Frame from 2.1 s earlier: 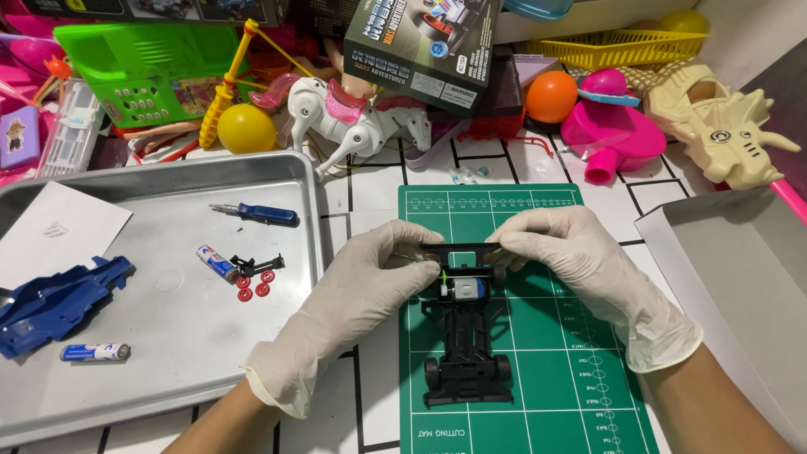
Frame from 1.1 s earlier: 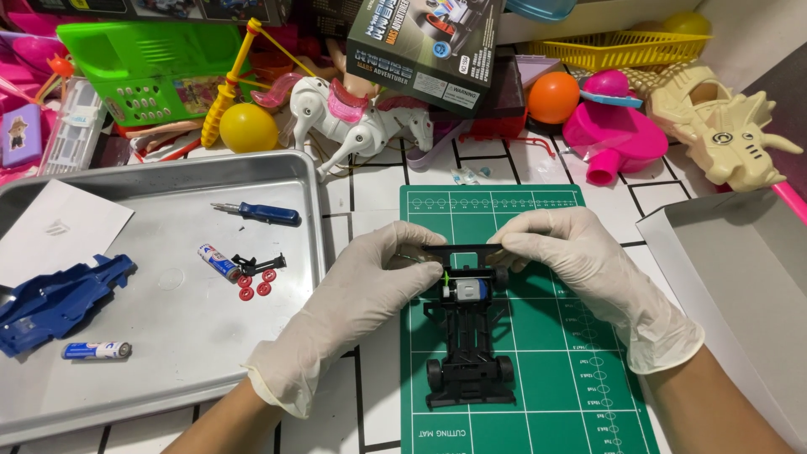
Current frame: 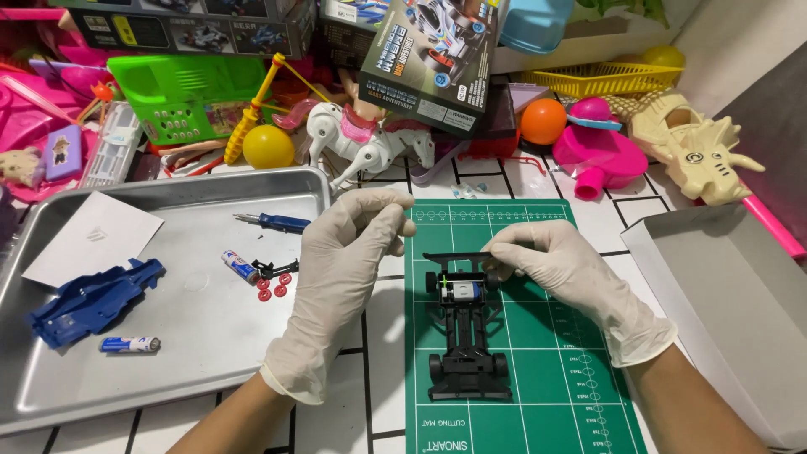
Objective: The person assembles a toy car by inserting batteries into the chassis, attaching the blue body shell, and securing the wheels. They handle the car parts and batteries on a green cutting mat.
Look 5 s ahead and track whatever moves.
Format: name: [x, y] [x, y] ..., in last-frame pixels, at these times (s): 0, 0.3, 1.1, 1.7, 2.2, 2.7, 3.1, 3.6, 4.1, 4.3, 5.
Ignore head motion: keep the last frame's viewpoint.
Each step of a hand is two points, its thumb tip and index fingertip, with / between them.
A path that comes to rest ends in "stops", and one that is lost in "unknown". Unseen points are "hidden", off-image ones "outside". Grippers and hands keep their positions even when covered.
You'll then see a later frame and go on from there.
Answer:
blue car body shell: [95, 301] [95, 301] [95, 301] [95, 301] [95, 301] [95, 301] [95, 301] [100, 290] [91, 262] [150, 270] [474, 291]
small black plastic clip bar: [277, 269] [277, 269] [277, 269] [277, 269] [263, 267] [247, 265] [223, 331] [234, 327] stops
left hand: [401, 203]/[409, 196] [369, 184]/[383, 232] [139, 351]/[152, 325] [49, 289]/[64, 271] [289, 268]/[302, 258] [247, 251]/[253, 243] [214, 309]/[221, 304] [104, 296]/[94, 254] [127, 281]/[102, 225] [182, 293]/[158, 219] [465, 334]/[465, 267]
right hand: [484, 251]/[476, 262] [493, 252]/[485, 254] [495, 259]/[487, 254] [517, 245]/[511, 220] [521, 232]/[510, 222] [522, 230]/[513, 221] [518, 232]/[508, 223] [517, 229]/[507, 222] [519, 232]/[509, 221] [513, 241]/[496, 228] [493, 314]/[474, 236]

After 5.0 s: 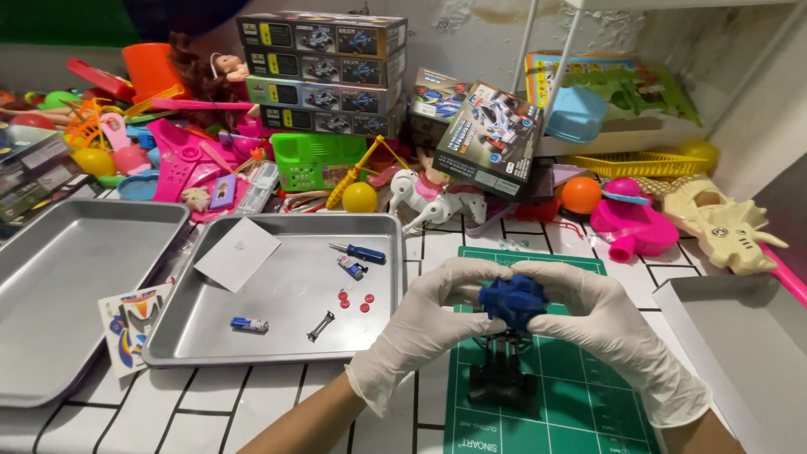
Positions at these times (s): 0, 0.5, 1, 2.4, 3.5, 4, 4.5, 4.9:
black toy car chassis: [502, 357] [502, 357] [508, 352] [454, 274] [484, 292] [491, 305] [486, 309] [482, 308]
blue car body shell: [513, 300] [525, 287] [525, 274] [519, 263] [581, 255] [564, 255] [510, 286] [502, 292]
left hand: [504, 330]/[507, 278] [507, 321]/[496, 263] [502, 422]/[494, 342] [454, 256]/[469, 264] [489, 273]/[512, 280] [457, 267]/[515, 286] [451, 272]/[507, 281] [453, 267]/[511, 280]
right hand: [529, 327]/[517, 268] [529, 326]/[521, 261] [522, 305]/[521, 273] [540, 273]/[523, 268] [591, 302]/[589, 259] [569, 302]/[578, 257] [520, 342]/[521, 285] [510, 345]/[516, 289]

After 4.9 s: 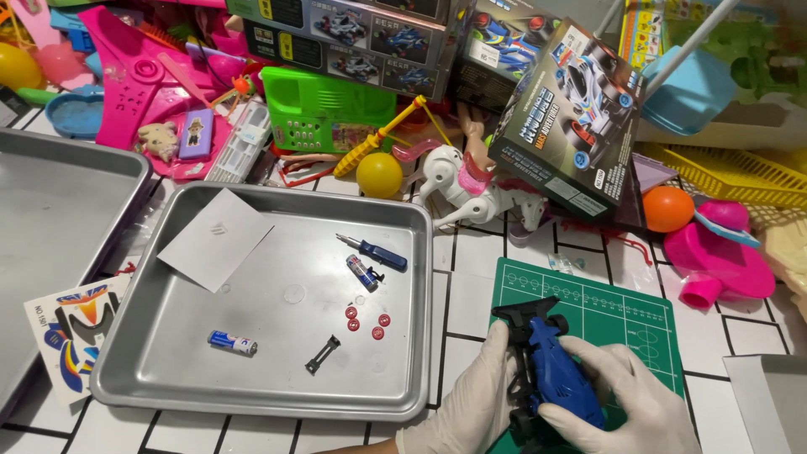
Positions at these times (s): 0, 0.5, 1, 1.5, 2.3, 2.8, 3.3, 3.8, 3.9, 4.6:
blue car body shell: [561, 375] [559, 369] [551, 369] [541, 365] [536, 366] [536, 366] [540, 367] stops
left hand: [496, 317]/[561, 331] [499, 316]/[564, 332] [497, 322]/[550, 327] [494, 318]/[549, 321] [498, 317]/[551, 326] [523, 334]/[546, 342] [531, 337]/[546, 338] [532, 336]/[551, 347] [533, 336]/[551, 346] [535, 334]/[566, 355]
right hand: [545, 411]/[562, 340] [542, 406]/[562, 338] [530, 403]/[560, 336] [529, 403]/[551, 333] [561, 428]/[540, 357] [567, 414]/[545, 362] [567, 424]/[546, 366] [545, 428]/[546, 359] [546, 429]/[546, 362] [565, 424]/[546, 358]

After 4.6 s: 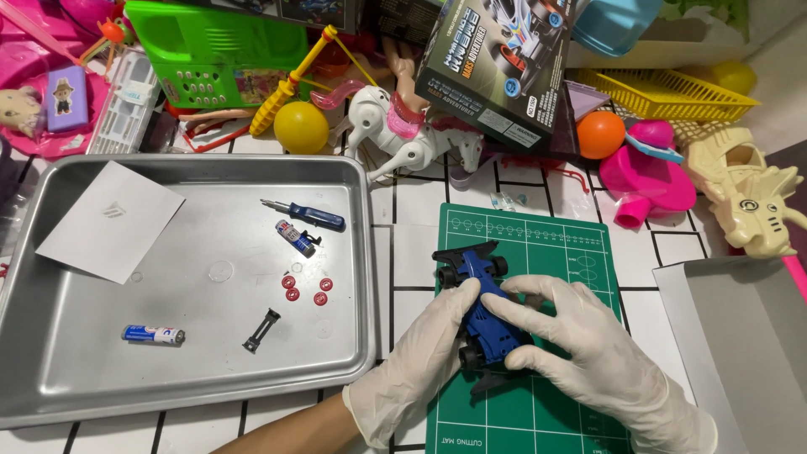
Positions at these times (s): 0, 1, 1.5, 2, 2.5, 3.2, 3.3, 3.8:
left hand: [475, 277]/[509, 292] [481, 284]/[494, 294] [482, 285]/[482, 310] [485, 283]/[502, 305] [487, 285]/[510, 297] stops
right hand: [510, 358]/[489, 298] [510, 351]/[489, 298] [499, 361]/[509, 308] [502, 360]/[497, 306] [536, 316]/[535, 275] [584, 260]/[585, 238] [590, 256]/[592, 234] [607, 241]/[615, 214]

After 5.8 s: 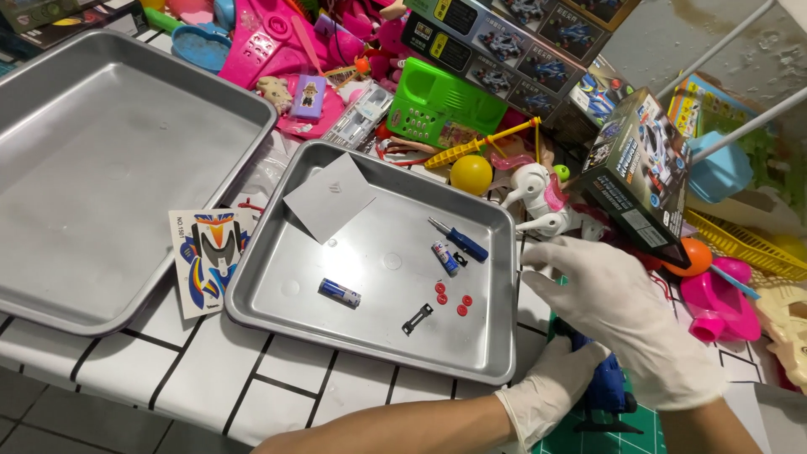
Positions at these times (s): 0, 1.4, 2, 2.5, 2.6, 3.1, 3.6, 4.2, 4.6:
black toy car chassis: [605, 404] [597, 358] [593, 371] [594, 340] [597, 339] [611, 369] [607, 374] stops
blue car body shell: [601, 372] [631, 320] [429, 238] stops
small black plastic clip bar: [417, 318] [417, 318] [417, 318] [421, 310] [419, 308] [639, 330] [628, 360] [623, 356] [633, 361]
left hand: [597, 325]/[583, 355] [579, 309]/[600, 313] [545, 310]/[567, 318] [557, 333]/[582, 346] [562, 332]/[589, 348] [595, 312]/[634, 346] [598, 316]/[609, 343] [611, 321]/[621, 336] [620, 355]/[620, 352]
right hand: [525, 279]/[523, 266] [621, 353]/[632, 300] [452, 259]/[431, 216] [442, 299]/[431, 303] [447, 301]/[440, 304] [659, 341]/[653, 328] [639, 374]/[638, 350] [634, 367]/[639, 352] [642, 368]/[645, 354]

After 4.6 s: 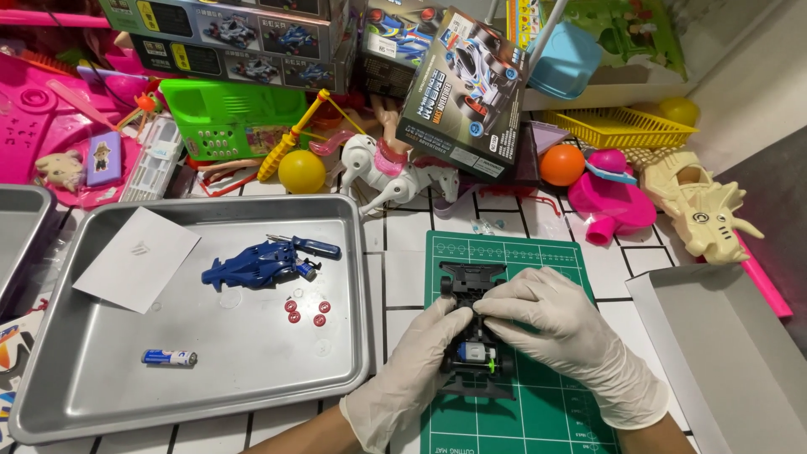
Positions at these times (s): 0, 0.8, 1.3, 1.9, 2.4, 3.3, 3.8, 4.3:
black toy car chassis: [473, 333] [476, 334] [474, 339] [477, 337] [478, 337] [474, 331] [473, 329] [510, 336]
right hand: [484, 318]/[476, 305] [505, 312]/[497, 299] [498, 328]/[489, 307] [502, 316]/[501, 302] [502, 305]/[499, 289] [504, 291]/[497, 271] [530, 257]/[527, 238] [324, 296]/[277, 244]

